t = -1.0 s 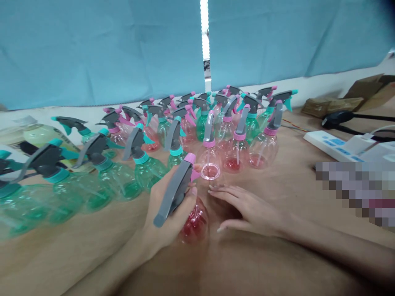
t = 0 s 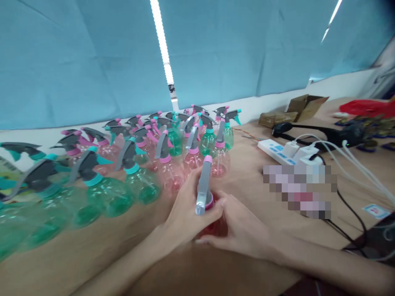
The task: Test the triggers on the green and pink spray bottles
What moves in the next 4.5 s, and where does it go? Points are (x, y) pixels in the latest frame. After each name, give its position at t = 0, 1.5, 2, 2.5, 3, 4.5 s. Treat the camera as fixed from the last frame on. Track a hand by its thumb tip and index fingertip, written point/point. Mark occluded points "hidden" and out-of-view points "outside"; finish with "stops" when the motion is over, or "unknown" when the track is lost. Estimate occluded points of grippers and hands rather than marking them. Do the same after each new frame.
pink spray bottle with grey trigger: (210, 210) hidden (242, 154) stops
left hand: (219, 199)/(213, 170) (221, 229)/(223, 204) (216, 226)/(220, 204) (164, 260)/(172, 232) outside/(89, 274) unknown

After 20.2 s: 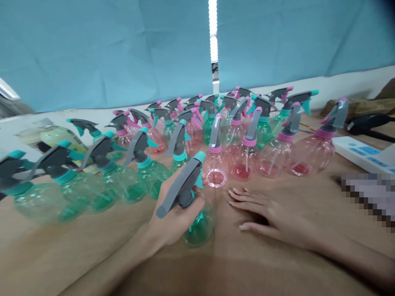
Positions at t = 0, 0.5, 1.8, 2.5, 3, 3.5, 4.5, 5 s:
green spray bottle with grey trigger: (195, 214) hidden (114, 263) outside (10, 220) (9, 217) (7, 212) (7, 212)
green spray bottle with grey trigger: (37, 200) (37, 200) (37, 200) (37, 200) (41, 212) (39, 216) outside (150, 264)
right hand: (243, 229)/(228, 202) (243, 230)/(228, 202) (180, 231)/(182, 212) outside/(27, 200) (20, 224)/(43, 185) (20, 229)/(45, 193) outside outside/(164, 230)

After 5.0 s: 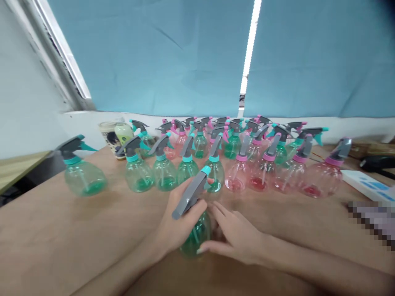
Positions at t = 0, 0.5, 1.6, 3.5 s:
green spray bottle with grey trigger: (195, 222) (206, 206) (207, 202) (212, 196)
left hand: (201, 203)/(213, 187) (210, 192)/(221, 176) (213, 188)/(217, 187) (221, 180)/(226, 171)
right hand: (199, 251)/(198, 208) (232, 231)/(222, 208) (233, 231)/(222, 206) (232, 227)/(222, 207)

